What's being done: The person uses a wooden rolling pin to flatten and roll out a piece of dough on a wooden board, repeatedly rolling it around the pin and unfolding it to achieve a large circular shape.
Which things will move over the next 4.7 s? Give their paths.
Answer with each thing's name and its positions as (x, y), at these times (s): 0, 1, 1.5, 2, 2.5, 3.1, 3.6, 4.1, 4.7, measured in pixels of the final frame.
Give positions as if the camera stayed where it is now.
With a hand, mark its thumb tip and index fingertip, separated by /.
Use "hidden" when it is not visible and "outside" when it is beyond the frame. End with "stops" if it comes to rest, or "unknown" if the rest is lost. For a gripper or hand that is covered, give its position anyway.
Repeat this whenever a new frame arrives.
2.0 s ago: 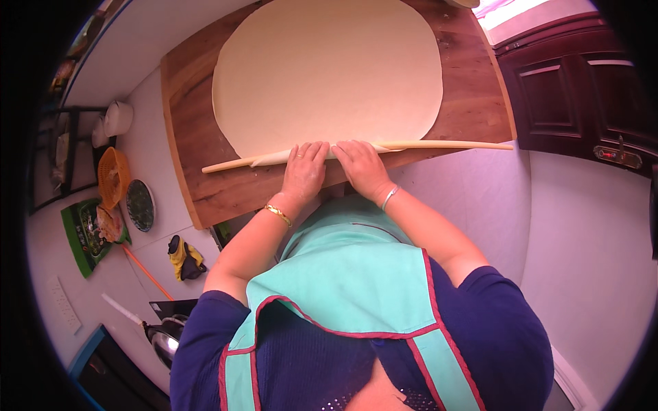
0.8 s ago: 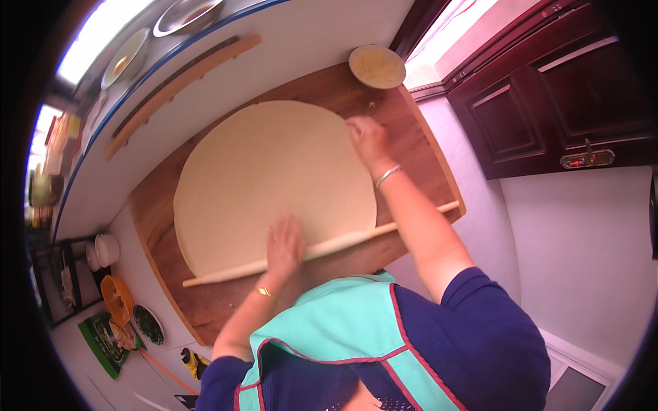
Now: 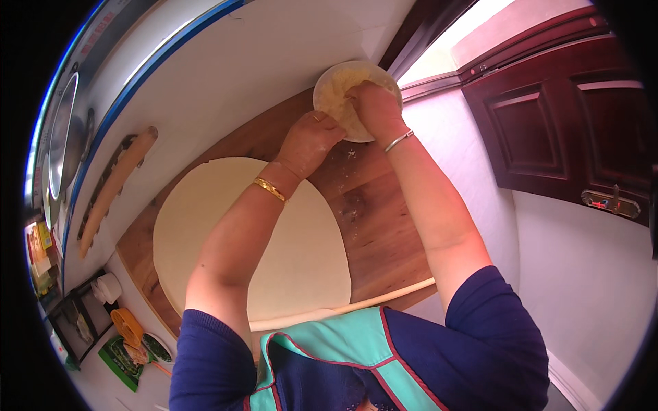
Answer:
long wooden rolling pin: (308, 316) (248, 344) (261, 345) (231, 300) (190, 238) (282, 351) (246, 320) (200, 290) (212, 251)
large round dough sheet: (262, 241) (217, 298) (222, 299) (208, 254) (193, 214) (270, 331) (241, 299) (207, 275) (212, 239)
left hand: (336, 136)/(342, 133) (282, 334)/(275, 324) (279, 331)/(274, 319) (238, 269)/(227, 252) (195, 211)/(193, 205) (271, 315)/(267, 313) (234, 282)/(233, 278) (175, 263)/(175, 259) (180, 247)/(182, 248)
right hand: (353, 99)/(349, 94) (259, 259)/(258, 255) (307, 284)/(307, 278) (238, 266)/(231, 245) (212, 218)/(204, 201) (274, 320)/(278, 315) (245, 281)/(253, 277) (237, 225)/(245, 218) (251, 198)/(262, 198)

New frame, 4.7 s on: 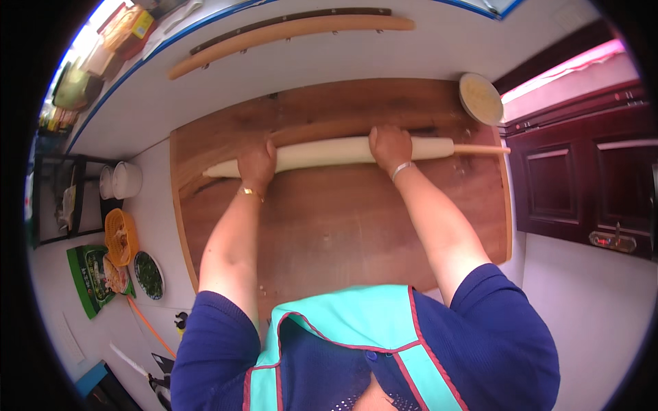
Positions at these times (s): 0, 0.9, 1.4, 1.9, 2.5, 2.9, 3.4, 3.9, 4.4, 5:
long wooden rolling pin: (350, 150) (365, 210) (357, 177) (354, 135) (370, 254) (370, 233) (367, 206) (366, 167) (361, 141) (370, 265)
large round dough sheet: (327, 152) (344, 211) (337, 179) (331, 136) (351, 253) (348, 232) (345, 206) (343, 169) (343, 135) (346, 260)
left hand: (271, 154)/(267, 158) (317, 207)/(311, 201) (270, 168)/(268, 164) (269, 141)/(266, 147) (312, 242)/(306, 236) (307, 220)/(304, 207) (316, 186)/(311, 167) (270, 158)/(267, 152) (265, 123)/(264, 123) (271, 237)/(268, 236)
right hand: (375, 136)/(379, 142) (368, 206)/(368, 198) (389, 153)/(391, 155) (389, 121)/(392, 127) (380, 242)/(386, 235) (381, 222)/(386, 219) (359, 184)/(367, 168) (403, 154)/(405, 161) (405, 121)/(409, 122) (403, 248)/(411, 247)

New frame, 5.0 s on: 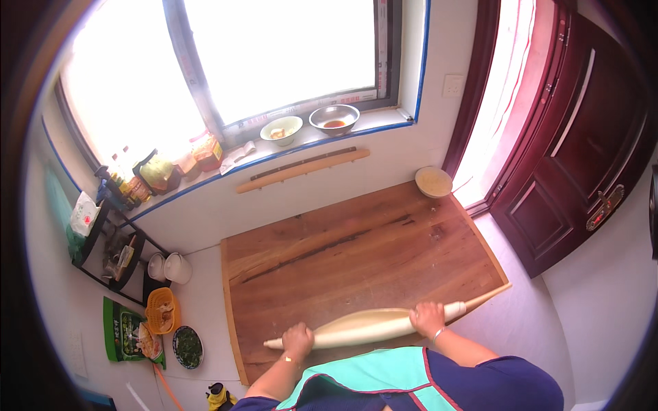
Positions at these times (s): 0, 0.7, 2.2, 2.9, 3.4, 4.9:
long wooden rolling pin: (389, 328) (382, 299) (366, 245) (388, 252) (372, 281) (327, 350)
large round dough sheet: (368, 328) (361, 302) (352, 237) (388, 228) (384, 241) (355, 288)
left hand: (305, 319)/(302, 319) (327, 300)/(324, 302) (309, 247)/(304, 238) (350, 244)/(353, 231) (359, 260)/(364, 251) (327, 362)/(320, 348)
right hand: (411, 307)/(419, 307) (390, 285)/(393, 287) (388, 235)/(391, 221) (413, 267)/(414, 252) (389, 297)/(387, 280) (391, 376)/(384, 363)

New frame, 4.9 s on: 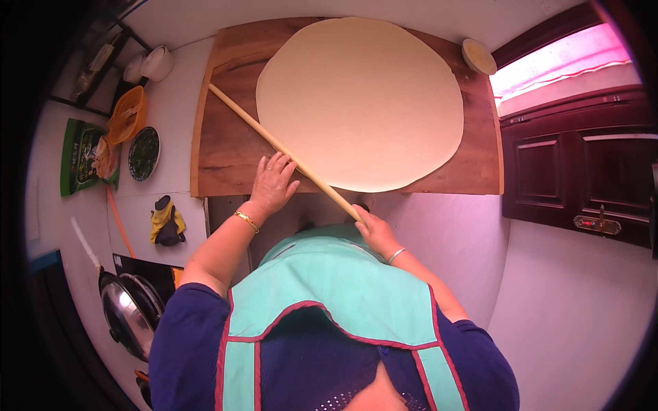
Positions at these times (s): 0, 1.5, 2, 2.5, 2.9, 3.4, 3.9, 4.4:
long wooden rolling pin: (300, 166) (372, 142) (365, 159) (360, 177) (357, 180) (358, 168) (365, 145) (361, 135)
large round dough sheet: (360, 103) (378, 84) (371, 99) (367, 109) (367, 114) (368, 113) (370, 94) (369, 83)
left hand: (295, 181)/(294, 161) (358, 110)/(355, 104) (350, 170)/(361, 150) (340, 183)/(350, 170) (294, 186)/(300, 171) (291, 175)/(292, 161) (348, 146)/(350, 125) (338, 124)/(338, 107)
right hand: (358, 223)/(356, 204) (365, 127)/(366, 107) (372, 167)/(369, 151) (373, 186)/(368, 173) (375, 195)/(368, 174) (354, 175)/(367, 144) (353, 147)/(358, 124) (365, 123)/(370, 104)

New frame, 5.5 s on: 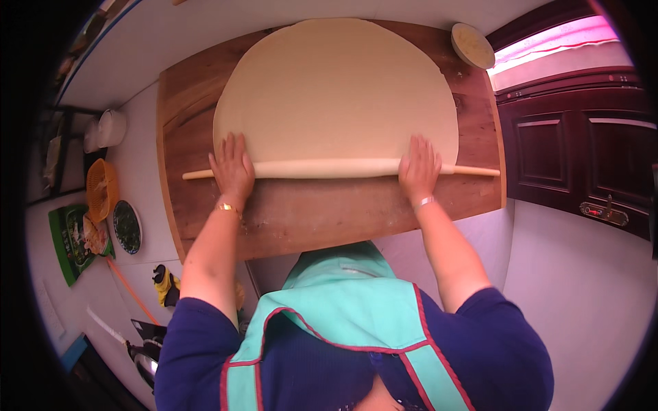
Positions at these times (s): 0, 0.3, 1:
long wooden rolling pin: (337, 167) (340, 157) (340, 114)
large round dough sheet: (335, 103) (337, 97) (337, 77)
left hand: (246, 143)/(239, 122) (313, 132)/(307, 113) (311, 112)/(309, 96)
right hand: (402, 145)/(417, 124) (338, 137)/(346, 115) (357, 120)/(363, 104)

